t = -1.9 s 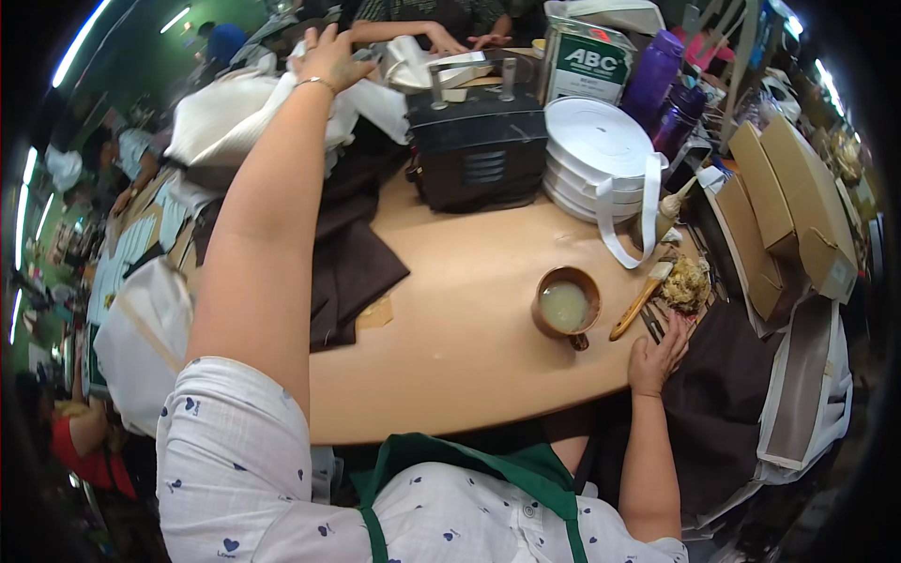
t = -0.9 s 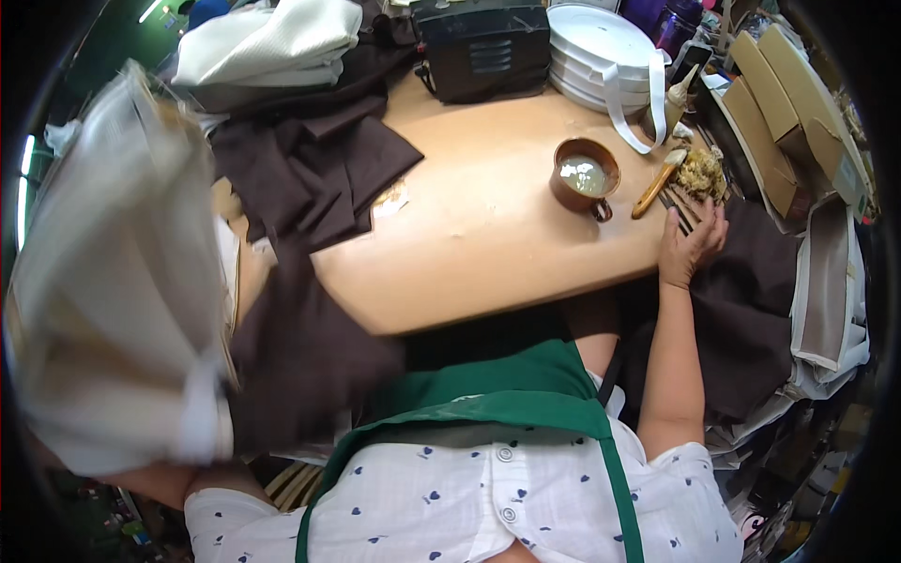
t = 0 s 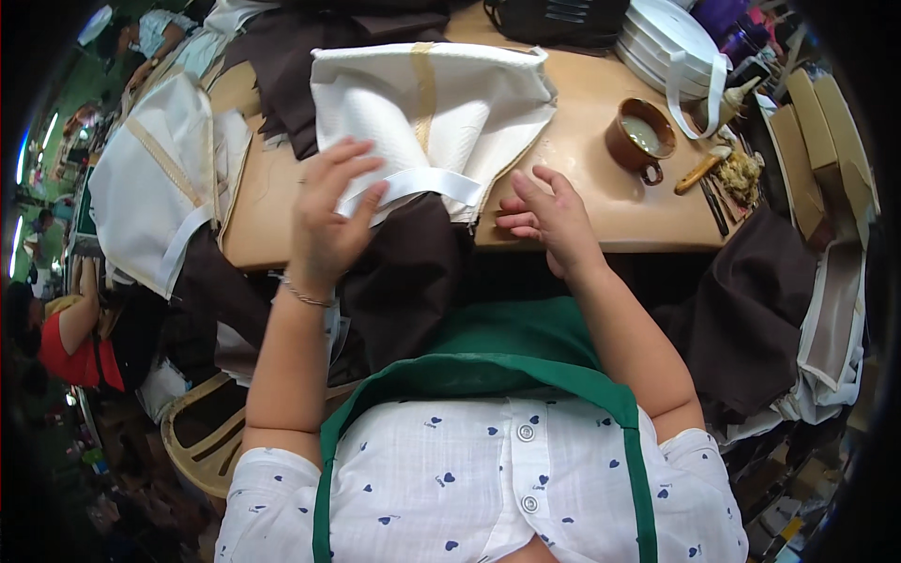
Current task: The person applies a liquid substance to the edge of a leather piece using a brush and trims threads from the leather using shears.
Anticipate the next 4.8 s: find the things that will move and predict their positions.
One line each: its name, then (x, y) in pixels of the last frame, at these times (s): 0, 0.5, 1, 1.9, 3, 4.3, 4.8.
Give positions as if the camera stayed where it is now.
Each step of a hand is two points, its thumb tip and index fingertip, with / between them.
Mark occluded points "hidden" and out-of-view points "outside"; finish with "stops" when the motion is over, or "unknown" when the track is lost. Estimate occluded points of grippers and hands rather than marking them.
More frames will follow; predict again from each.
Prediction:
cream leather bag piece with brown lining: (422, 141) (431, 174) (445, 151) (452, 155) (424, 132) (454, 158) (455, 154)
black thread snips: (715, 208) (715, 208) (715, 208) (715, 208) (372, 208) (618, 180) (577, 228)
left hand: (384, 182)/(383, 160) (361, 222)/(346, 205) (370, 167)/(369, 156) (357, 235)/(363, 252) (348, 222)/(341, 228) (325, 305)/(322, 289) (339, 275)/(345, 294)
right hand: (511, 182)/(532, 173) (547, 204)/(567, 163) (550, 200)/(559, 169) (590, 204)/(596, 185) (395, 213)/(409, 193) (598, 177)/(621, 200) (544, 227)/(570, 239)

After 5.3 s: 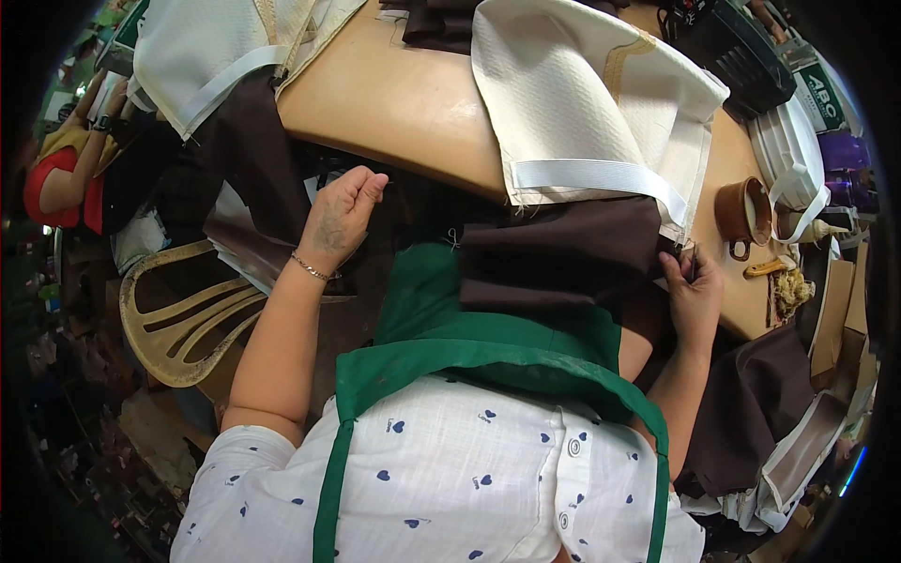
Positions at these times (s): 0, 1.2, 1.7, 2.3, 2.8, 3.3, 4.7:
cream leather bag piece with brown lining: (591, 134) (597, 131) (605, 96) (591, 116) (576, 123) (586, 149) (591, 132)
black thread snips: (690, 263) (662, 299) (670, 220) (670, 170) (717, 260) (661, 296) (666, 253)
left hand: (386, 176)/(370, 195) (347, 283)/(364, 235) (687, 215)/(689, 207) (626, 241)/(634, 220) (624, 248)/(627, 223) (458, 213)/(473, 210) (597, 271)/(604, 253)
right hand: (663, 253)/(684, 275) (624, 284)/(653, 293) (645, 220)/(663, 228) (654, 184)/(673, 197) (696, 253)/(705, 262) (648, 303)/(662, 311) (641, 249)/(649, 250)

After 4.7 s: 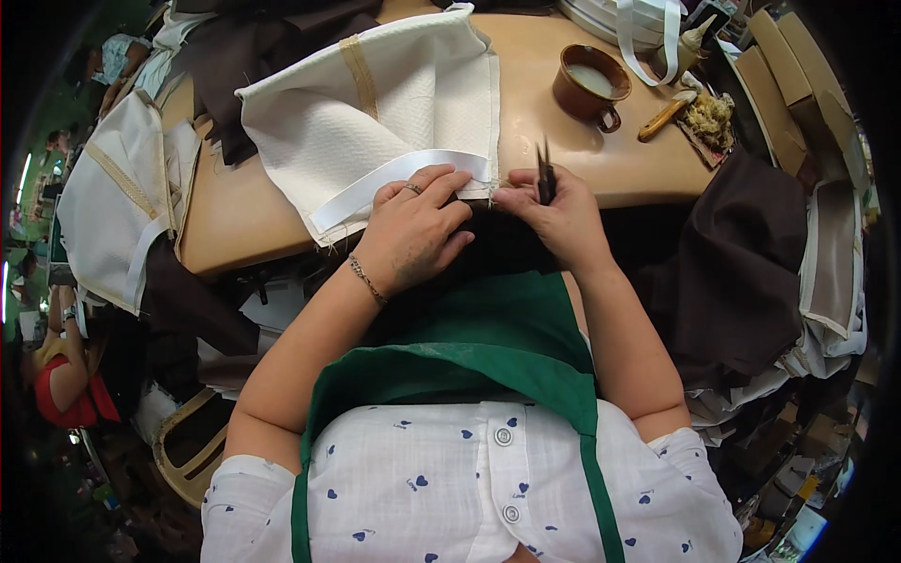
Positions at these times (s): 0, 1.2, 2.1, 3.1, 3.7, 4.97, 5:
black thread snips: (545, 179) (515, 203) (508, 200) (519, 195) (547, 204) (555, 203) (549, 207)
left hand: (469, 242)/(464, 222) (464, 204)/(464, 196) unknown
right hand: (502, 193)/(517, 189) (500, 216)/(508, 211) (495, 209)/(506, 207) (503, 202)/(511, 202) (499, 217)/(529, 200) (531, 213)/(547, 208) (527, 220)/(543, 213)

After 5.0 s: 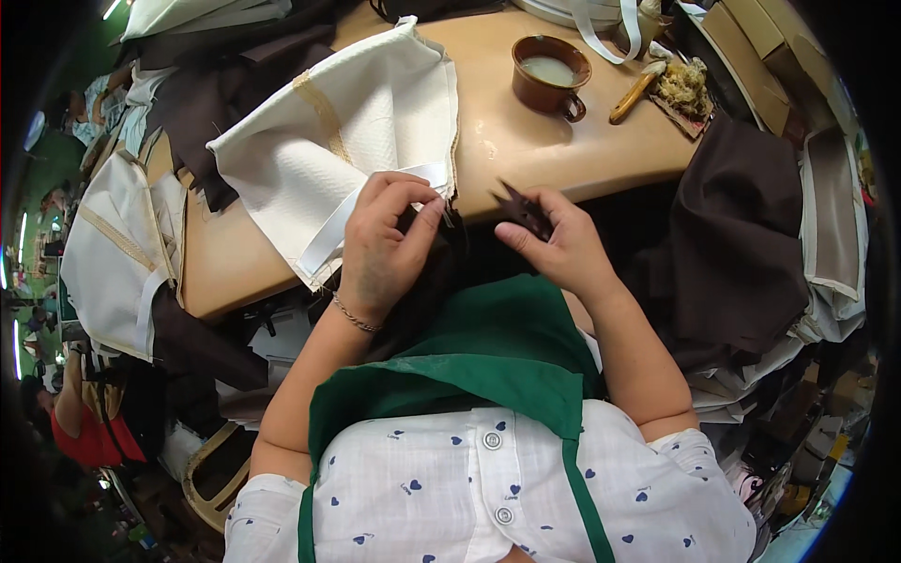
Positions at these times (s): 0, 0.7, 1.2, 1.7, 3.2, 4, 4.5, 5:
cream leather bag piece with brown lining: (348, 148) (344, 145) (346, 145) (350, 170) (361, 180) (375, 156) (363, 153) (358, 147)
black thread snips: (522, 210) (467, 211) (461, 209) (529, 139) (538, 143) stops
wooden-handled glue brush: (635, 93) (635, 93) (635, 93) (635, 93) (635, 93) (635, 93) (635, 93) (681, 68)
left hand: (447, 207)/(447, 199) (433, 212)/(434, 207) (433, 211)/(434, 208) (319, 392)/(314, 389) (316, 285)/(322, 278) (398, 210)/(375, 210) stops
right hand: (500, 228)/(518, 216) (476, 228)/(496, 219) (470, 229)/(491, 217) (527, 155)/(544, 133) (482, 216)/(486, 206) (479, 182)/(478, 157) (640, 102)/(639, 89) (677, 72)/(682, 72)

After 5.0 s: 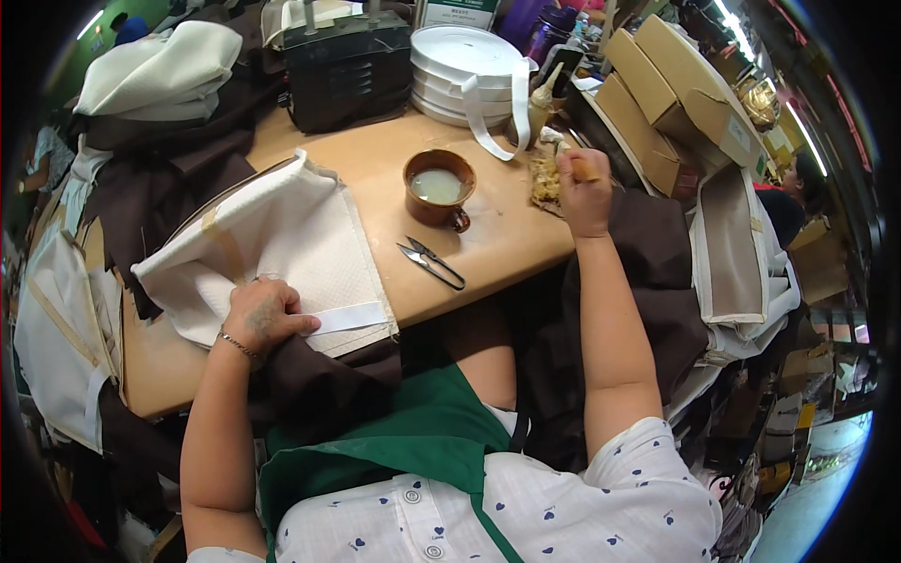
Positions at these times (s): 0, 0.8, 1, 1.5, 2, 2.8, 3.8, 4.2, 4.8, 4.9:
wooden-handled glue brush: (569, 156) (692, 210) (700, 232) (677, 247) (590, 270) (641, 255) (613, 223) (585, 257) (658, 244) (650, 244)
board with lump of dried glue: (546, 180) (546, 180) (574, 177) (569, 212) (548, 227) (556, 225) (552, 222) (543, 221) (551, 221) (551, 224)
left hand: (315, 327)/(290, 321) (544, 257)/(522, 229) (582, 209)/(556, 156) (563, 237)/(545, 168) (542, 258)/(522, 176) (548, 246)/(543, 166) (533, 259)/(519, 168) (532, 268)/(510, 174) (542, 270)/(515, 176) (538, 274)/(513, 183)
right hand: (565, 160)/(570, 159) (729, 226)/(701, 213) (740, 251)/(716, 235) (684, 246)/(691, 248) (581, 261)/(592, 267) (668, 255)/(660, 261) (597, 209)/(604, 203) (567, 247)/(579, 238) (678, 250)/(664, 243) (674, 248)/(658, 241)

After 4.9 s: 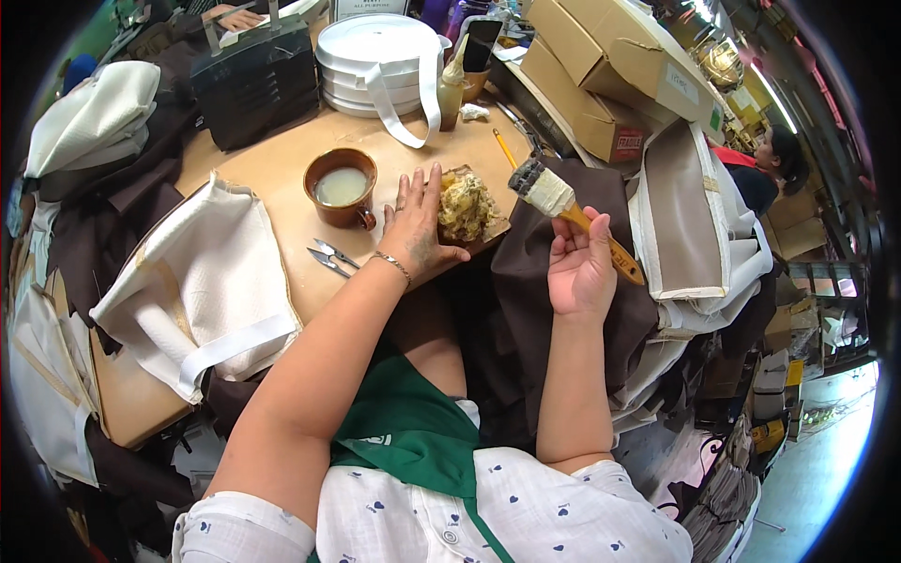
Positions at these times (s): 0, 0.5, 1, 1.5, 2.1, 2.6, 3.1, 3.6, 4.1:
wooden-handled glue brush: (577, 215) (503, 227) (511, 227) (587, 239) (577, 224) (533, 225) (568, 249) (569, 235) (503, 242)
left hand: (463, 260)/(425, 168) (460, 258)/(405, 184) (458, 252)/(408, 187) (461, 253)/(411, 190) (462, 251)/(409, 188) stops
right hand: (606, 217)/(588, 211) (496, 231)/(505, 215) (502, 232)/(511, 218) (574, 236)/(584, 224) (590, 200)/(591, 231) (514, 209)/(527, 206) (559, 235)/(570, 239) (587, 213)/(582, 234) (485, 226)/(498, 216)

